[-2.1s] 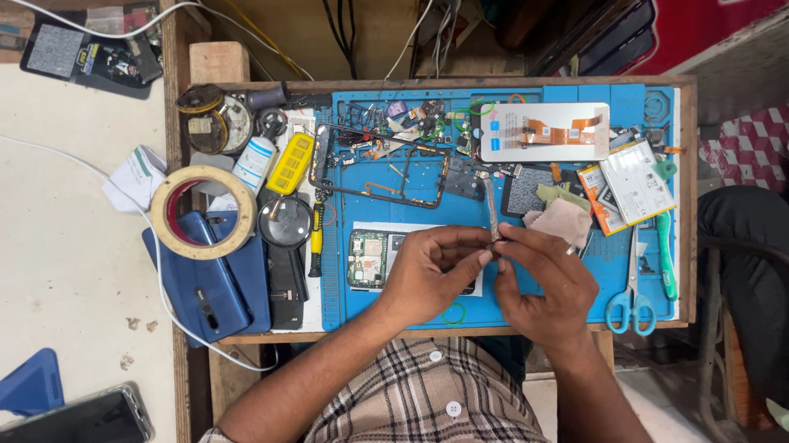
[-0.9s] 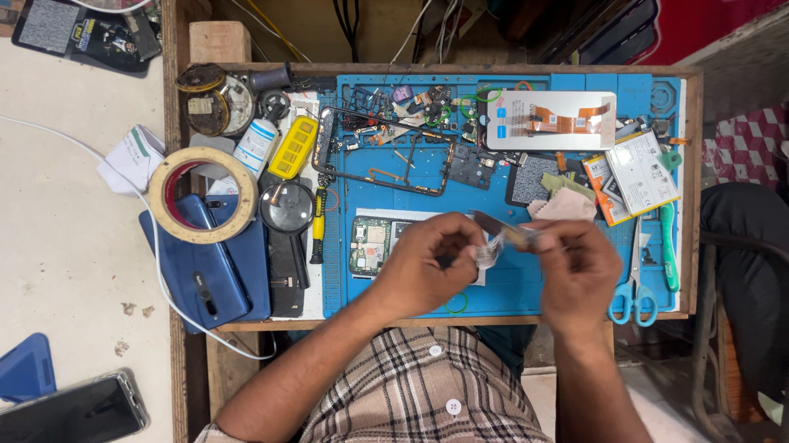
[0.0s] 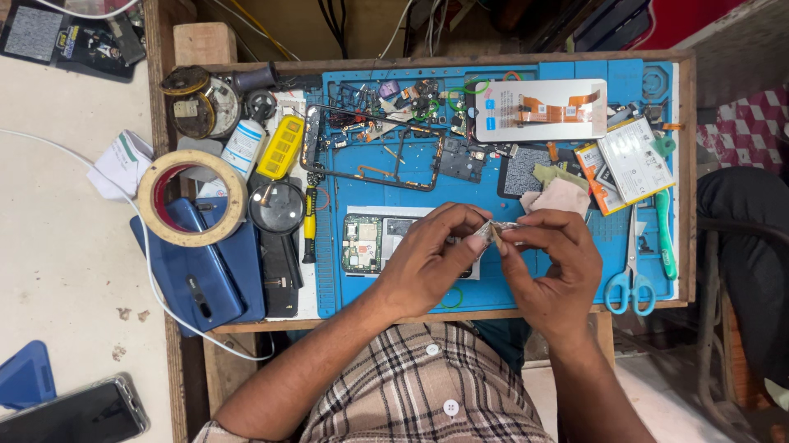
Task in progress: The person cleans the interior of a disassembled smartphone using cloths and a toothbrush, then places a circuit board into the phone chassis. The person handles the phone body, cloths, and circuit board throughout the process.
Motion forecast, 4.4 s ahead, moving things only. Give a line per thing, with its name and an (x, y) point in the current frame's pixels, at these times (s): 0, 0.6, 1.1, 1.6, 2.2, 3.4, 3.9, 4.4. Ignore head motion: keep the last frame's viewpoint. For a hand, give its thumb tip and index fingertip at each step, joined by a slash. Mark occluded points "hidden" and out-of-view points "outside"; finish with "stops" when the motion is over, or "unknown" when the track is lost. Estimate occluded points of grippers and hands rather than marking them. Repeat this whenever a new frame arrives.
disassembled smartphone chassis: (394, 245) (394, 245) (394, 245) (394, 245) (394, 245) (411, 253) (450, 253) (435, 247)
silver foil wrapper: (486, 234) (498, 227) (399, 177) (430, 197) (219, 149) hidden hidden hidden
small thin metal blade: hidden hidden (555, 238) (540, 228) (503, 245) (537, 255) (525, 213) (503, 211)
left hand: (480, 245)/(483, 232) (480, 235)/(481, 231) (377, 189)/(383, 194) (403, 207)/(411, 210) (223, 189)/(207, 141) (373, 300)/(390, 240) (405, 231)/(455, 258) (381, 219)/(447, 235)
right hand: (504, 244)/(511, 231) (522, 233)/(528, 231) (568, 227)/(562, 229) (557, 232)/(558, 230) (518, 251)/(522, 237) (556, 251)/(546, 248) (529, 218)/(527, 213) (512, 217)/(513, 206)

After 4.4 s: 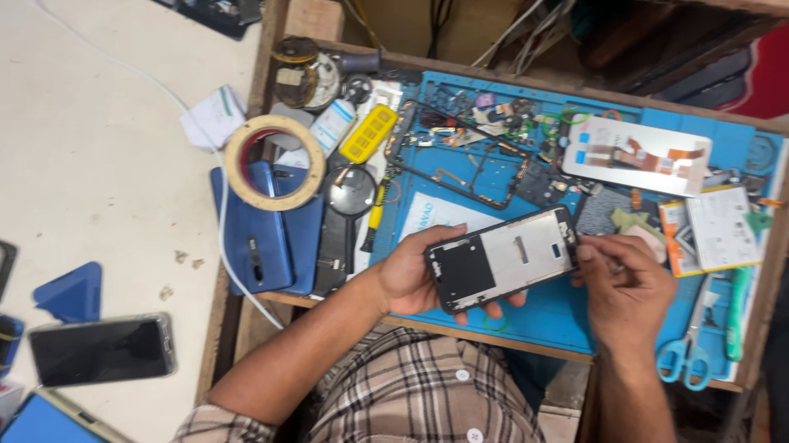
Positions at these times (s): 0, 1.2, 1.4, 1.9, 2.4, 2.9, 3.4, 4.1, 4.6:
disassembled smartphone chassis: (503, 260) (503, 283) (499, 284) (496, 283) (494, 283) (492, 283) (491, 283) (495, 282) (484, 281)
small thin metal blade: (576, 241) (562, 223) (549, 224) (548, 226) (542, 228) (516, 239) (513, 240) (519, 236) (491, 251)
left hand: (462, 220)/(521, 251) (469, 248)/(525, 274) (467, 245)/(521, 271) (468, 241)/(521, 268) (472, 240)/(524, 270) (472, 243)/(519, 272) (475, 243)/(516, 277) (473, 247)/(516, 277) (468, 249)/(505, 278)
right hand: (584, 249)/(587, 239) (573, 230)/(585, 217) (557, 227)/(568, 222) (556, 226)/(565, 224) (551, 230)/(557, 228) (524, 246)/(533, 241) (522, 249)/(528, 247) (526, 238)/(535, 236) (505, 263)/(510, 253)

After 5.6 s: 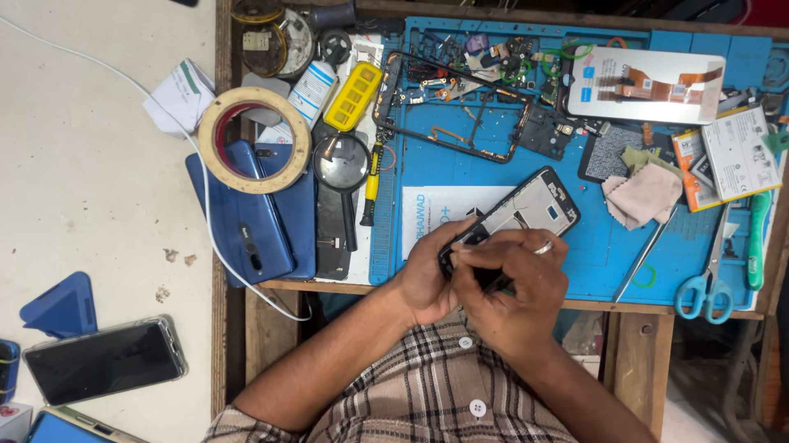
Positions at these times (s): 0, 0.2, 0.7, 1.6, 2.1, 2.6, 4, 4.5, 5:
disassembled smartphone chassis: (508, 223) (486, 248) (487, 248) (505, 223) (508, 221) (512, 222) (537, 240) stops
small thin metal blade: (452, 250) (491, 217) (500, 209) (465, 236) (435, 261) (441, 264) stops
left hand: (465, 212)/(486, 242) (466, 218)/(505, 243) (465, 218)/(513, 242) (463, 216)/(502, 238) (460, 216)/(495, 248) (462, 220)/(496, 242) (462, 227)/(500, 259) stops
right hand: (462, 264)/(470, 260) (501, 220)/(512, 219) (510, 212)/(521, 211) (474, 246)/(481, 241) (440, 269)/(446, 267) (454, 267)/(463, 264) (453, 274)/(454, 263) stops

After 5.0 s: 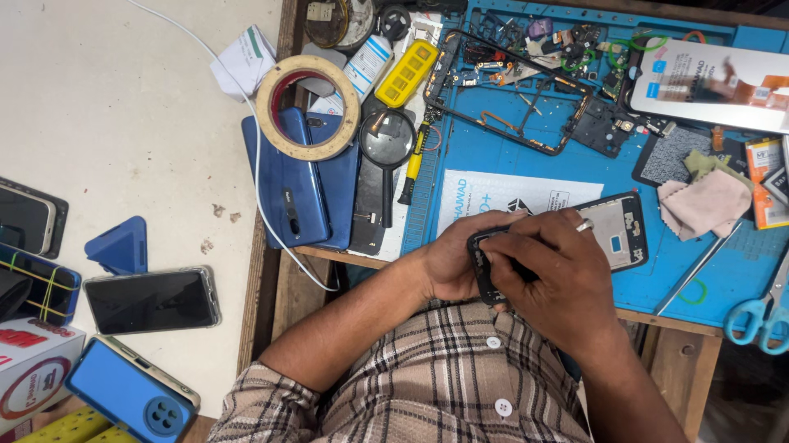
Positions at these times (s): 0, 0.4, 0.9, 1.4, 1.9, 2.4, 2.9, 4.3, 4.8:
disassembled smartphone chassis: (579, 234) (577, 234) (579, 233) (579, 235) (579, 237) (581, 234) (575, 232) (552, 232) (556, 237)
small thin metal blade: (481, 246) (480, 244) (480, 243) (482, 242) (482, 244) (486, 246) (483, 253) (718, 230) (658, 252)
left hand: (508, 211)/(545, 249) (509, 208)/(546, 247) (507, 207)/(541, 249) (510, 207)/(545, 247) (508, 207)/(544, 247) (507, 210)/(543, 245) (515, 211)/(545, 245) (505, 195)/(574, 223) (514, 199)/(581, 230)
right hand: (493, 253)/(491, 240) (491, 251)/(491, 239) (489, 251)/(490, 239) (491, 250)/(493, 236) (492, 249)/(492, 237) (497, 253)/(499, 239) (490, 257)/(495, 248) (720, 238)/(731, 237) (666, 274)/(678, 265)

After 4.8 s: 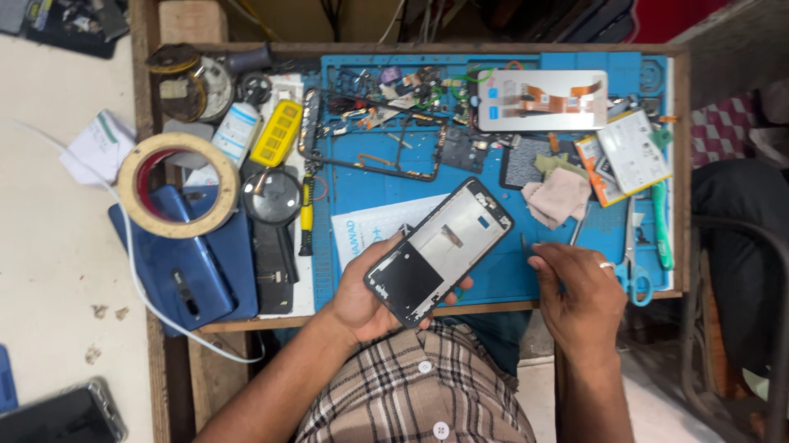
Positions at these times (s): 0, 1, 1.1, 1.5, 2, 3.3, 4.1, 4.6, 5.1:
disassembled smartphone chassis: (439, 252) (434, 256) (432, 256) (425, 253) (436, 254) (436, 243) (442, 221) (440, 248) (436, 240)
pink cloth: (556, 197) (472, 179) (460, 187) (430, 210) (466, 175) (520, 200) (403, 228) (498, 179) (552, 182)
olive green cloth: (557, 165) (501, 214) (489, 230) hidden hidden (519, 213) (496, 205) (510, 230) (495, 207)
left hand: (394, 228)/(458, 241) (398, 234)/(453, 245) (401, 232)/(451, 250) (394, 226)/(443, 243) (397, 236)/(447, 253) (385, 219)/(453, 231) (382, 224)/(434, 235) (397, 229)/(454, 236) (385, 221)/(454, 230)
right hand: (535, 259)/(540, 249) (470, 193)/(478, 190) (461, 206)/(463, 198) (439, 238)/(425, 226) (462, 204)/(453, 196) (524, 201)/(510, 183) (415, 261)/(390, 243) (518, 192)/(509, 181) (577, 177)/(582, 170)

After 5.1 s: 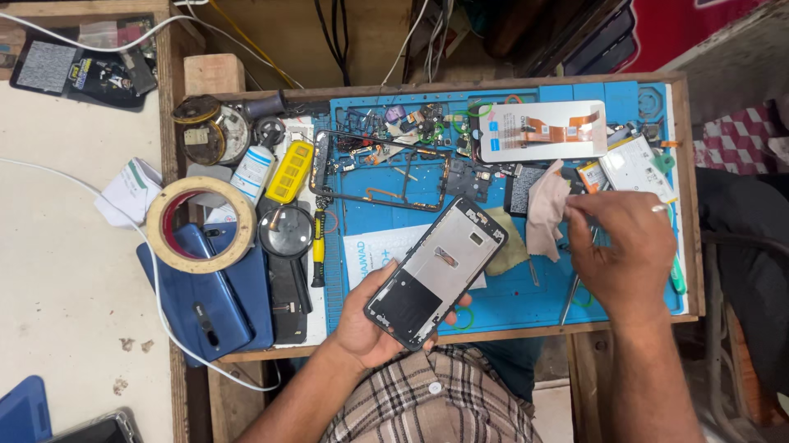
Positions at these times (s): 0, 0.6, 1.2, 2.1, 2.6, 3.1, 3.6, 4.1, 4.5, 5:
disassembled smartphone chassis: (436, 272) (398, 225) (366, 225) (369, 234) (346, 220) (343, 221) (337, 226) (327, 225) (325, 223) (350, 262)
small thin metal blade: (534, 272) (537, 262) (522, 258) (532, 258) (531, 261) (531, 266) (529, 263) (532, 272) (533, 272) (540, 288)
left hand: (387, 255)/(454, 262) (374, 285)/(408, 216) (305, 232)/(382, 199) (322, 238)/(392, 202) (307, 239)/(359, 188) (305, 236)/(354, 186) (296, 245)/(348, 184) (276, 238)/(345, 192) (276, 236)/(340, 190) (305, 260)/(372, 245)
right hand: (567, 208)/(569, 201) (545, 277)/(548, 257) (520, 280)/(530, 259) (531, 279)/(541, 272) (535, 279)/(544, 271) (530, 285)/(538, 272) (529, 278)/(535, 264) (528, 290)/(541, 277) (531, 287)/(542, 282) (543, 288)/(548, 285)

